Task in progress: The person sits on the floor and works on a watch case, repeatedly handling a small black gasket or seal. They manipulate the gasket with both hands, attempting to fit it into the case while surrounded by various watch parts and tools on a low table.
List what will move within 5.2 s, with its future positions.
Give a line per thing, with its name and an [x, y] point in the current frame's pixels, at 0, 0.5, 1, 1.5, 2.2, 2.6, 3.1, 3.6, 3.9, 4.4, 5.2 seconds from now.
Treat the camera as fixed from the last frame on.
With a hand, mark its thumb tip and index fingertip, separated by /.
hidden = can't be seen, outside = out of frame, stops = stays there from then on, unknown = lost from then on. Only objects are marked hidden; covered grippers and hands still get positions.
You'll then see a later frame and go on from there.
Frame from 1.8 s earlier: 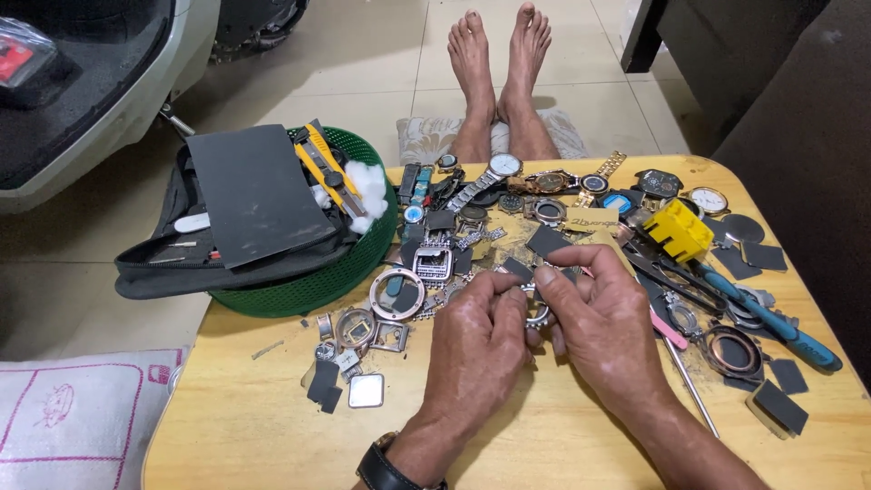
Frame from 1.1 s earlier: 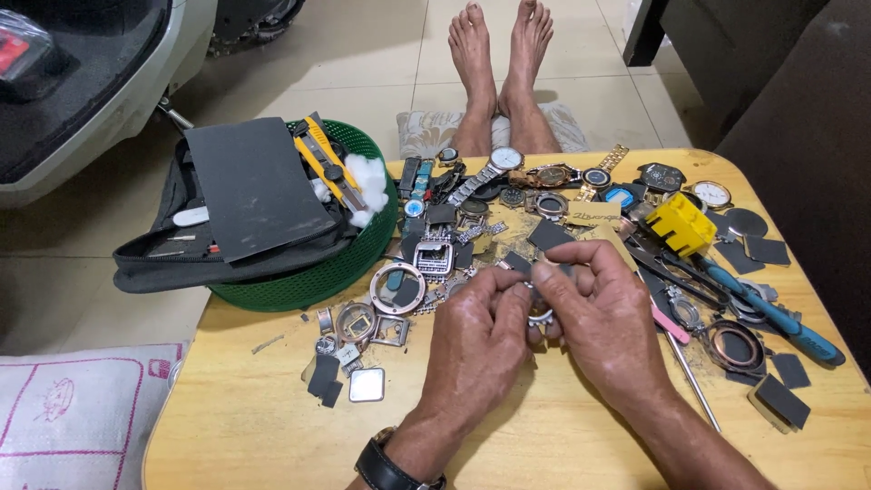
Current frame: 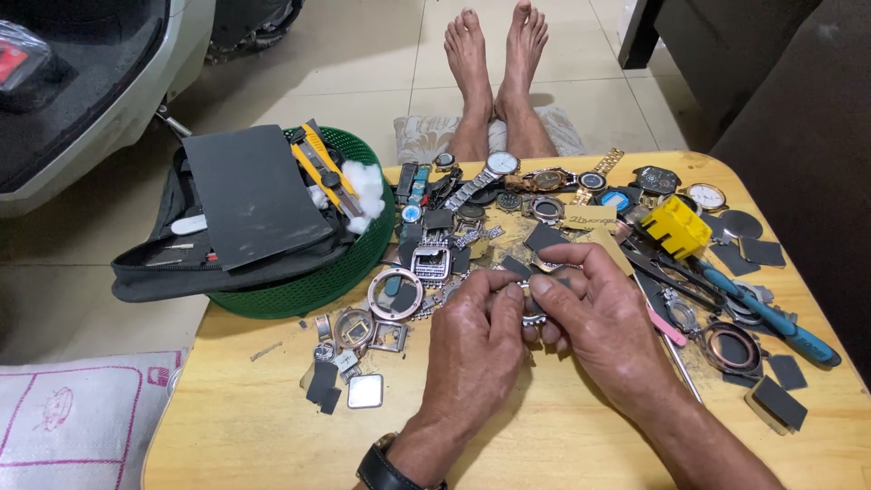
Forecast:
small black sandpaper piece: [535, 299] [545, 290] [548, 289] [534, 296] [537, 297] [540, 290] [542, 286] [546, 288] [535, 298] [546, 286] [545, 280]
left hand: [520, 297]/[527, 289] [526, 304]/[529, 301] [526, 303]/[531, 296] [519, 298]/[522, 284] [520, 299]/[524, 288] [522, 299]/[525, 293] [523, 300]/[528, 289] [527, 302]/[530, 289] [520, 295]/[522, 289] [518, 298]/[515, 267] [524, 300]/[525, 288]
right hand: [540, 289]/[542, 255] [547, 281]/[553, 259] [553, 278]/[555, 253] [543, 288]/[548, 254] [545, 285]/[547, 255] [542, 285]/[549, 259] [543, 275]/[551, 259] [551, 274]/[552, 255] [541, 289]/[545, 259] [545, 281]/[554, 257] [547, 273]/[554, 250]

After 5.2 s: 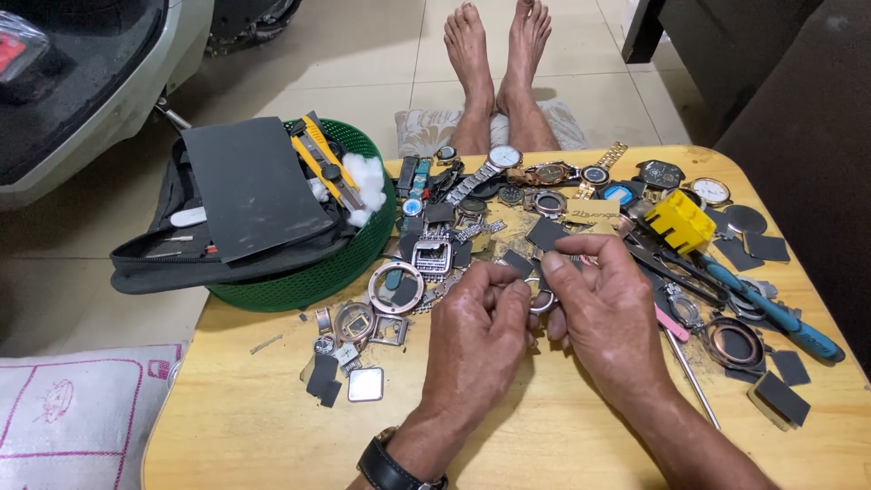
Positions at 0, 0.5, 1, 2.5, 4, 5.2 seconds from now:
right hand: [549, 268]/[556, 245] [528, 290]/[543, 256] [546, 270]/[551, 252] [536, 293]/[548, 256] [540, 287]/[553, 258] [546, 274]/[553, 257]

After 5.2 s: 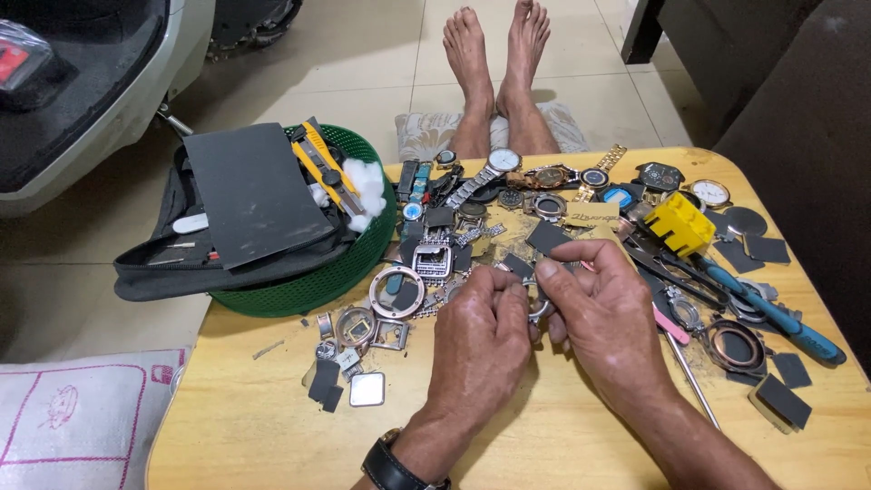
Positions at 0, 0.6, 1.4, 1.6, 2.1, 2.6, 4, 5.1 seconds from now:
small black sandpaper piece: [547, 282] [546, 286] [545, 292] [549, 285] [548, 295] [542, 293] [539, 299] [534, 303]
right hand: [544, 276]/[552, 258] [540, 297]/[551, 263] [536, 300]/[549, 263] [547, 276]/[546, 264] [536, 304]/[543, 271] [541, 282]/[546, 262] [545, 286]/[547, 257] [539, 296]/[546, 263]

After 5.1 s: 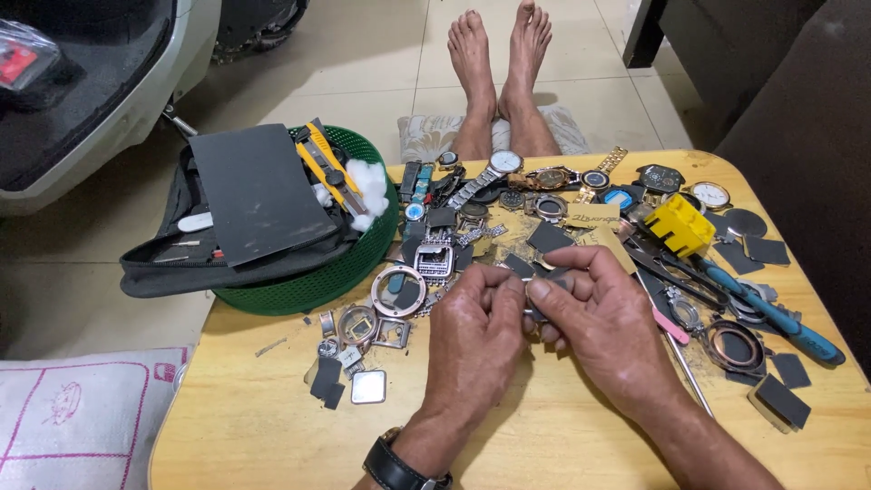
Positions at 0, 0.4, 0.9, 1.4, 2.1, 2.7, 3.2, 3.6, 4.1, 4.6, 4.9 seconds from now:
silver round watch case: [529, 299] [528, 300] [538, 299] [525, 294] [530, 297] [529, 301] [520, 290] stops
small black sandpaper piece: [536, 301] [539, 296] [548, 285] [532, 304] [545, 289] [537, 291] [529, 284] [542, 272] [531, 284] [529, 285] [526, 292]
left hand: [522, 291]/[524, 286] [520, 292]/[522, 287] [528, 298]/[529, 294] [513, 290]/[511, 261] [515, 298]/[523, 287] [517, 303]/[524, 292] [512, 288]/[513, 275] [523, 290]/[526, 263] [515, 286]/[525, 269] [514, 288]/[524, 271] [511, 284]/[519, 266]
right hand: [541, 294]/[549, 260] [543, 292]/[547, 260] [549, 276]/[557, 256] [532, 297]/[546, 255] [543, 284]/[546, 264] [539, 278]/[548, 271] [534, 282]/[547, 272] [540, 287]/[546, 266] [540, 295]/[545, 274] [540, 297]/[543, 278] [541, 300]/[541, 285]

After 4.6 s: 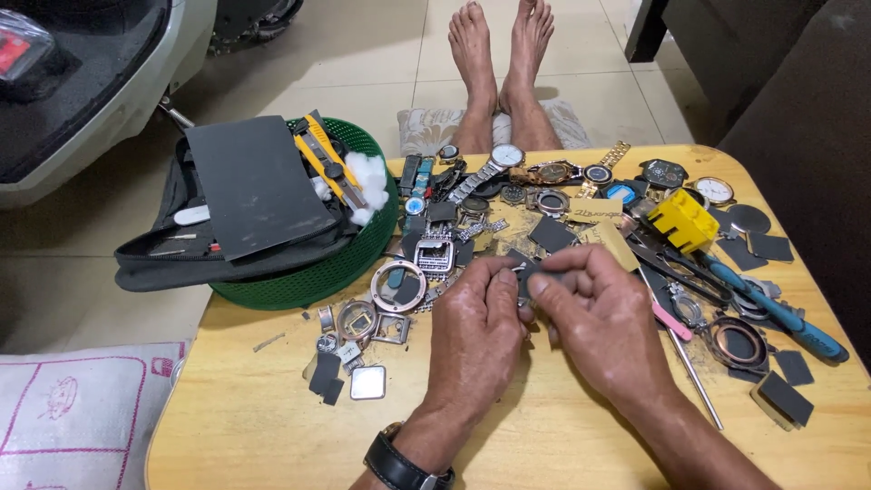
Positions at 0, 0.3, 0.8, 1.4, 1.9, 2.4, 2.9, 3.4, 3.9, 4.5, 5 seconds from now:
left hand: [514, 285]/[524, 267] [511, 280]/[519, 262] [513, 283]/[521, 266] [510, 282]/[522, 266] [512, 282]/[522, 267] [513, 281]/[521, 267] [512, 283]/[520, 266] [512, 279]/[522, 267] [512, 285]/[521, 269] [520, 293]/[537, 282] [500, 280]/[509, 257]
right hand: [540, 293]/[543, 274] [541, 297]/[541, 282] [540, 293]/[544, 281] [547, 278]/[555, 266] [547, 275]/[555, 265] [538, 286]/[541, 276] [540, 283]/[547, 268] [539, 271]/[545, 266] [542, 270]/[545, 263] [549, 277]/[547, 261] [539, 284]/[540, 274]

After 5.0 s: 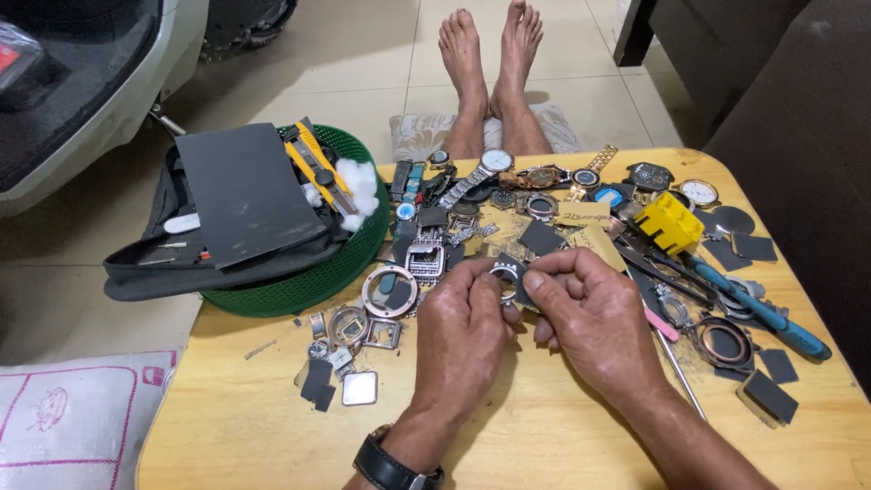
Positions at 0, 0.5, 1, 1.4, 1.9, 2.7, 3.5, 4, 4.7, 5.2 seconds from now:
silver round watch case: [505, 282] [506, 284] [510, 287] [513, 291] [515, 292] [521, 300] [514, 292] [508, 286] [514, 291] [519, 294]
left hand: [492, 285]/[501, 262] [498, 288]/[503, 265] [501, 291]/[508, 267] [503, 290]/[513, 271] [505, 289]/[517, 274] [511, 293]/[522, 283] [504, 294]/[516, 270] [498, 289]/[508, 265] [504, 291]/[514, 267] [507, 294]/[519, 273]

